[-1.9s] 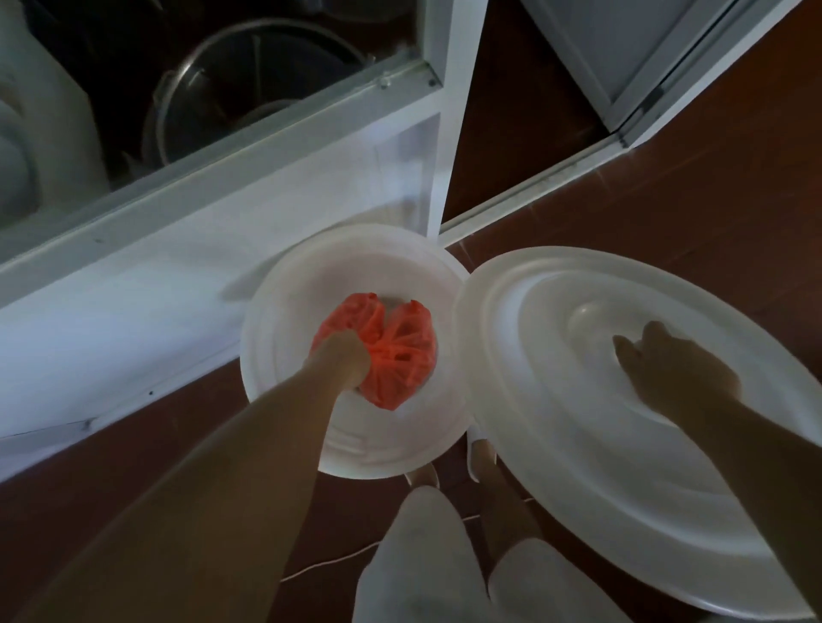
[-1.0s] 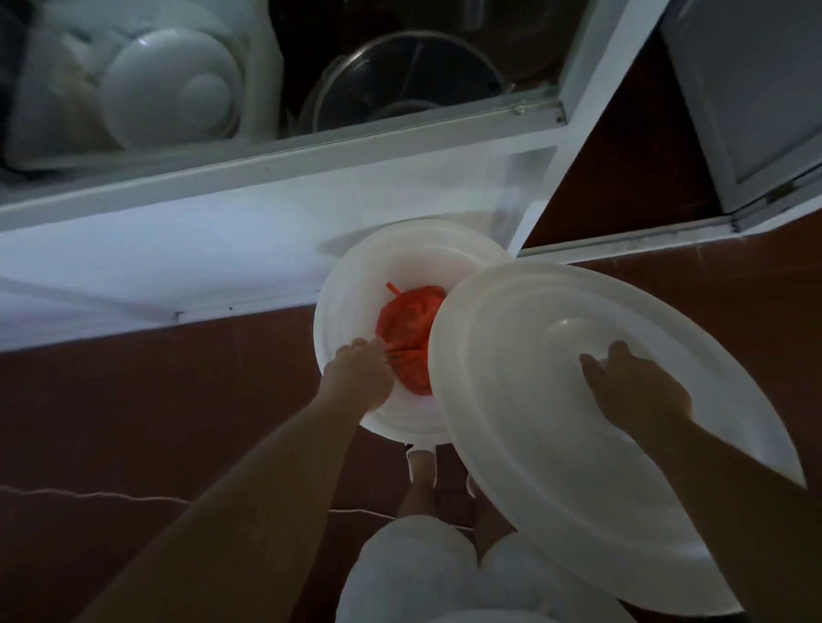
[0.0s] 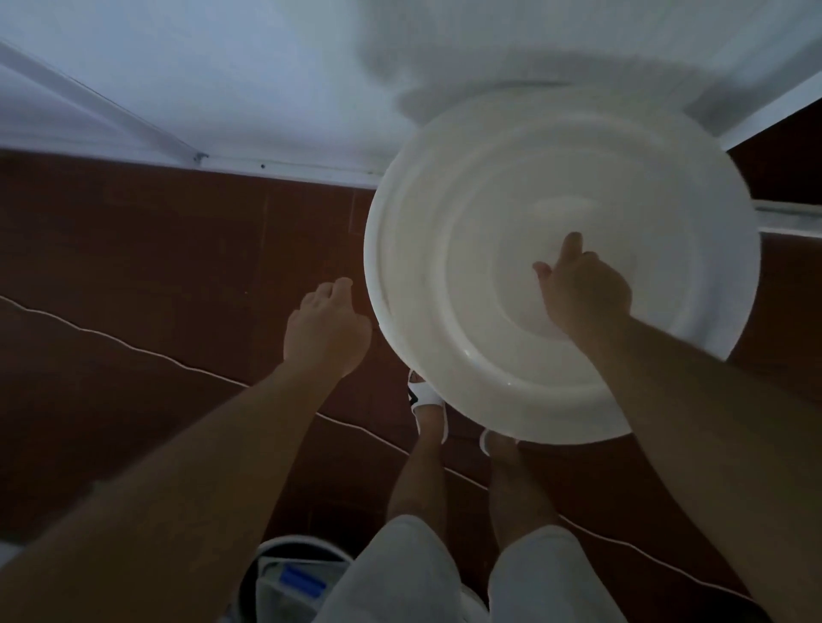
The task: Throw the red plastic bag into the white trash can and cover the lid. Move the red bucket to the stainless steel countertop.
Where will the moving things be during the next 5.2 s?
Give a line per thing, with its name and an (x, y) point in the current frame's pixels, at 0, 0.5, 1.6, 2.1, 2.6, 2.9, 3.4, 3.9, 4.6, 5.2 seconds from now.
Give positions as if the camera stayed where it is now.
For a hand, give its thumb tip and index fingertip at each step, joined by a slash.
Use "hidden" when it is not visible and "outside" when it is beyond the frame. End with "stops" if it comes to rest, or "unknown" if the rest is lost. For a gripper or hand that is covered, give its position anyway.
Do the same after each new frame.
round white trash can lid: (568, 265) (541, 245) (531, 269) (531, 269) (531, 269) hidden hidden hidden hidden hidden
left hand: (356, 316)/(343, 282) (366, 317)/(357, 288) (437, 334)/(429, 286) outside unknown
right hand: (544, 260)/(584, 233) (517, 255)/(548, 231) (608, 337)/(657, 313) outside unknown

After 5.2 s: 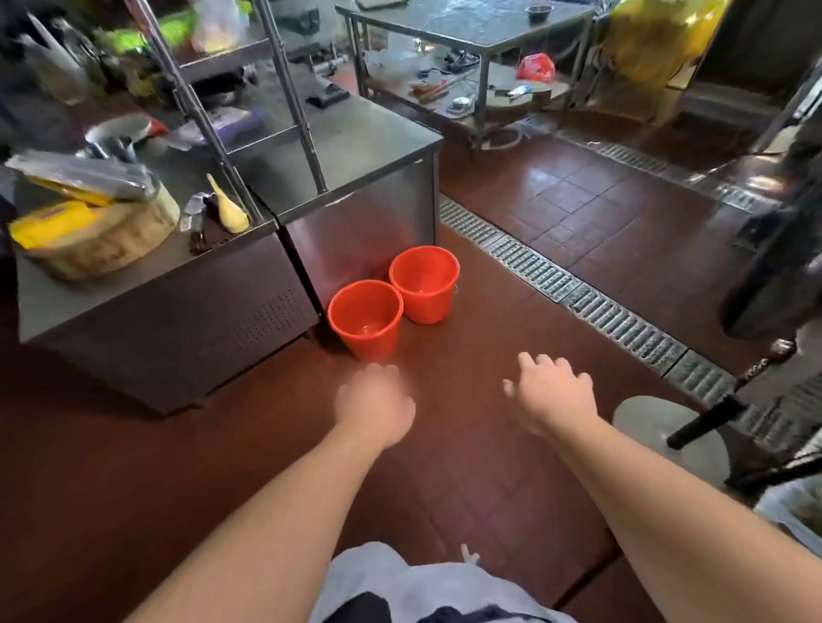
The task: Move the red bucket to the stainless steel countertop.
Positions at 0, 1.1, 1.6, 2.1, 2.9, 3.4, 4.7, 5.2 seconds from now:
red bucket with wire handle: (425, 283) (425, 283) (425, 283) (425, 283) (425, 283) (424, 282) (493, 153) (529, 91)
left hand: (409, 394)/(393, 376) (450, 184)/(440, 182) (420, 190)/(413, 196) (416, 213)/(409, 222) (415, 285)/(415, 290) (414, 289)/(413, 292) (460, 140)/(459, 143) (495, 70)/(496, 69)
right hand: (506, 377)/(523, 372) (513, 182)/(523, 185) (471, 166)/(477, 170) (452, 184)/(455, 190) (445, 247)/(446, 250) (445, 246)/(443, 250) (537, 111)/(534, 112) (581, 52)/(579, 53)

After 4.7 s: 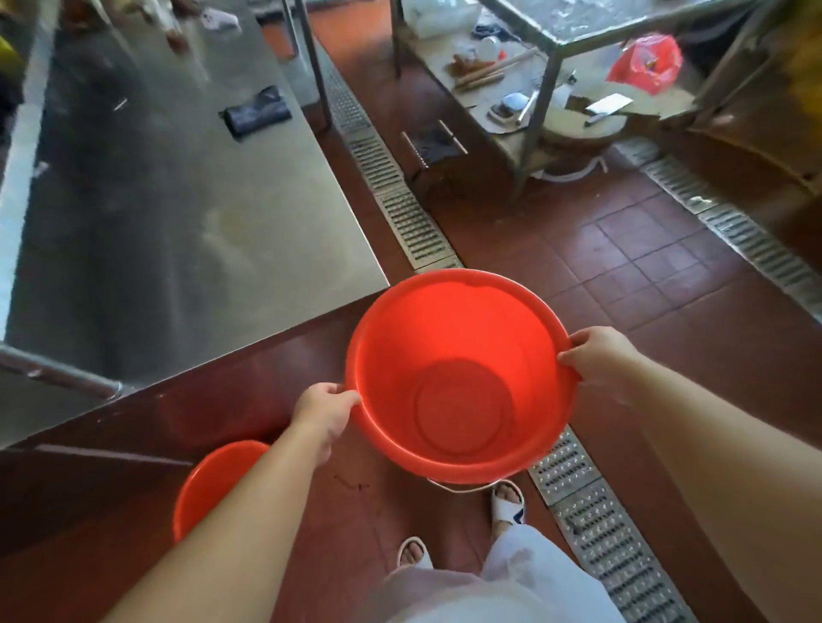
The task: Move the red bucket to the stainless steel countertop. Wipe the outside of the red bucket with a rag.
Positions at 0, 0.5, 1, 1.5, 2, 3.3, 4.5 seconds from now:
red bucket with wire handle: (460, 375) (607, 239) (565, 104) (487, 25) outside (173, 85) (162, 71)
left hand: (360, 402)/(361, 402) (492, 235)/(495, 235) (459, 106)/(463, 104) (399, 30)/(401, 29) outside/(320, 1) (169, 117)/(173, 129) (246, 87)/(224, 76)
right hand: (564, 362)/(556, 359) (729, 233)/(725, 224) (666, 74)/(660, 73) outside outside (165, 50)/(166, 54) (269, 122)/(247, 117)

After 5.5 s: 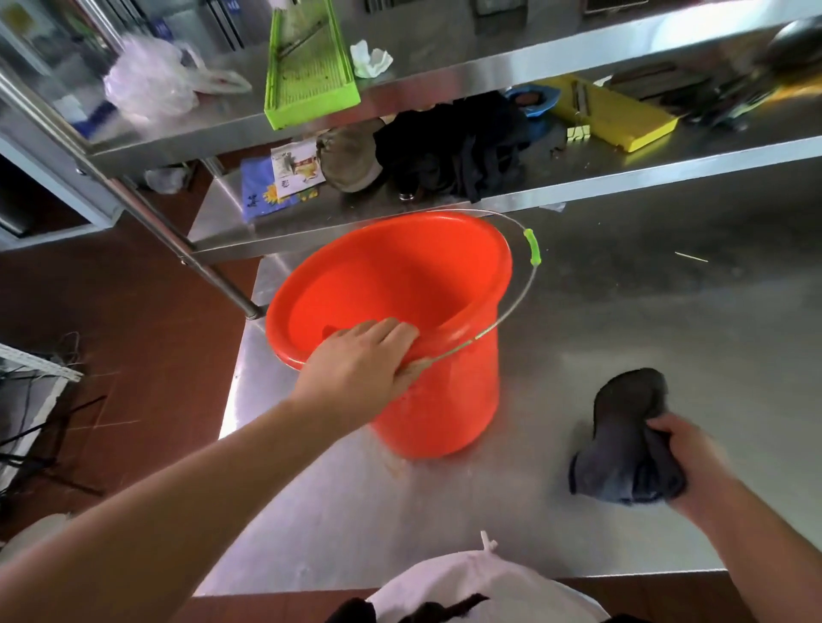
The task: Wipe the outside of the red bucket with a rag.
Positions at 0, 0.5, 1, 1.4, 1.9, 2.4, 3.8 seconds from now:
red bucket with wire handle: (408, 331) (416, 386) (413, 370) (413, 367) (419, 366) (406, 366) (391, 342)
dark gray rag: (627, 441) (587, 377) (596, 384) (583, 396) (513, 387) (447, 295) (447, 350)
left hand: (427, 359)/(405, 346) (400, 258)/(369, 288) (388, 265)/(361, 290) (415, 301)/(382, 311) (412, 282)/(382, 318) (402, 276)/(380, 311) (390, 234)/(377, 269)
right hand: (645, 427)/(633, 427) (614, 354)/(598, 353) (620, 366)/(601, 367) (624, 373)/(606, 375) (537, 361)/(517, 388) (428, 281)/(435, 287) (425, 360)/(449, 329)

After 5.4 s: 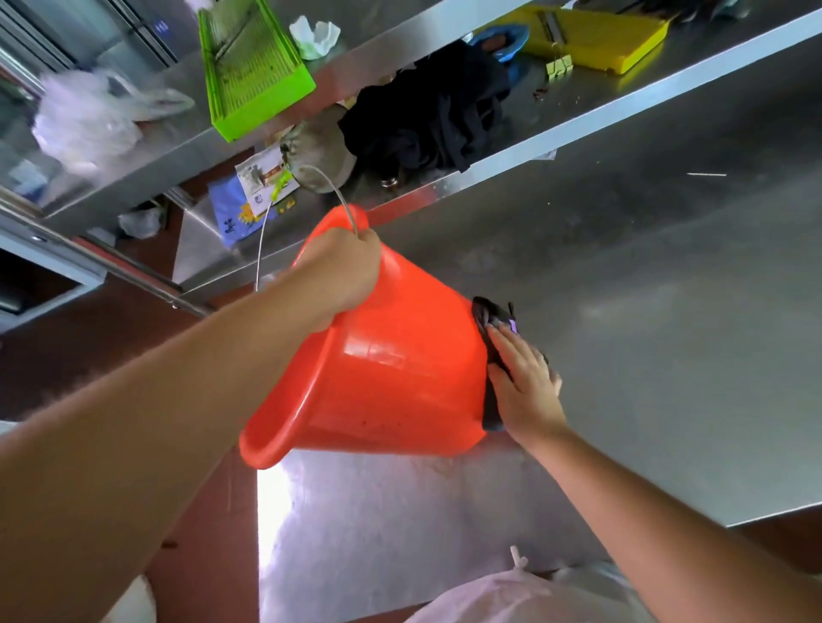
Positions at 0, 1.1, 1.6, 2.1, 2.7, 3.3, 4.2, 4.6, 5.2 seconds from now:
red bucket with wire handle: (379, 353) (386, 393) (402, 400) (408, 398) (420, 376) (408, 372) (409, 380) (410, 376) (406, 359)
dark gray rag: (498, 353) (516, 353) (523, 361) (503, 342) (412, 326) (519, 337) (504, 319) (443, 346) (402, 319)
left hand: (361, 238)/(360, 267) (289, 320)/(312, 334) (342, 311)/(358, 322) (325, 283)/(338, 328) (362, 246)/(374, 274) (344, 236)/(355, 271) (342, 247)/(352, 283) (344, 236)/(358, 268) (358, 270)/(374, 292)
right hand: (496, 364)/(487, 324) (526, 371)/(502, 328) (534, 364)/(517, 323) (509, 337)/(500, 304) (363, 326)/(363, 274) (524, 334)/(531, 308) (502, 295)/(496, 302) (403, 362)/(405, 309) (375, 345)/(381, 283)

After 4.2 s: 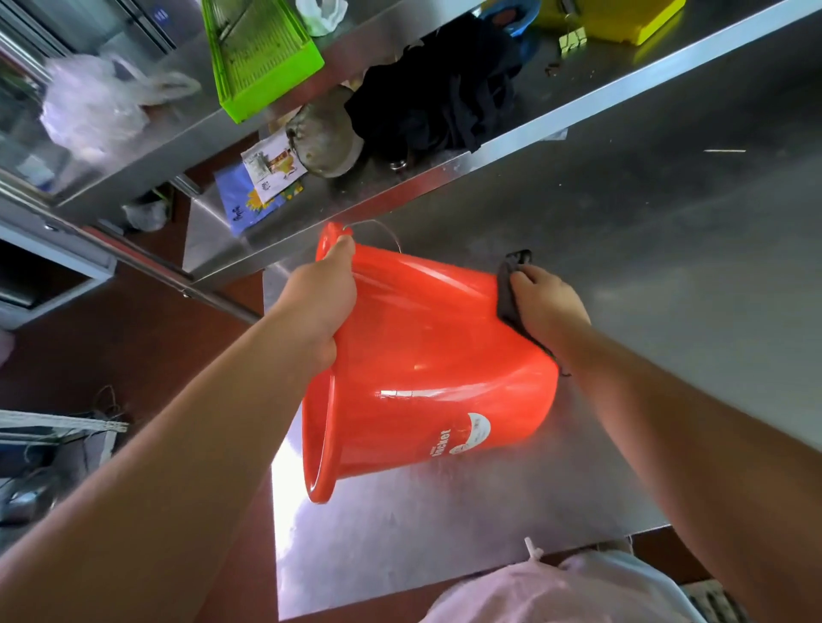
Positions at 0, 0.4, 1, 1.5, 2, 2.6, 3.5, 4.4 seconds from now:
red bucket with wire handle: (424, 362) (424, 358) (421, 340) (406, 340) (410, 359) (406, 342) (385, 332) (390, 342)
dark gray rag: (518, 302) (459, 327) (417, 301) (508, 294) (526, 341) (516, 329) (485, 300) (518, 335)
left hand: (355, 228)/(365, 266) (356, 217)/(370, 250) (373, 250)/(388, 274) (340, 267)/(350, 318) (347, 248)/(361, 279) (330, 274)/(343, 317) (296, 237)/(303, 268) (321, 297)/(342, 312)
right hand: (516, 277)/(509, 284) (419, 344)/(419, 291) (390, 326)/(395, 265) (496, 303)/(502, 271) (534, 314)/(541, 296) (524, 304)/(523, 286) (486, 296)/(498, 271) (531, 297)/(529, 308)

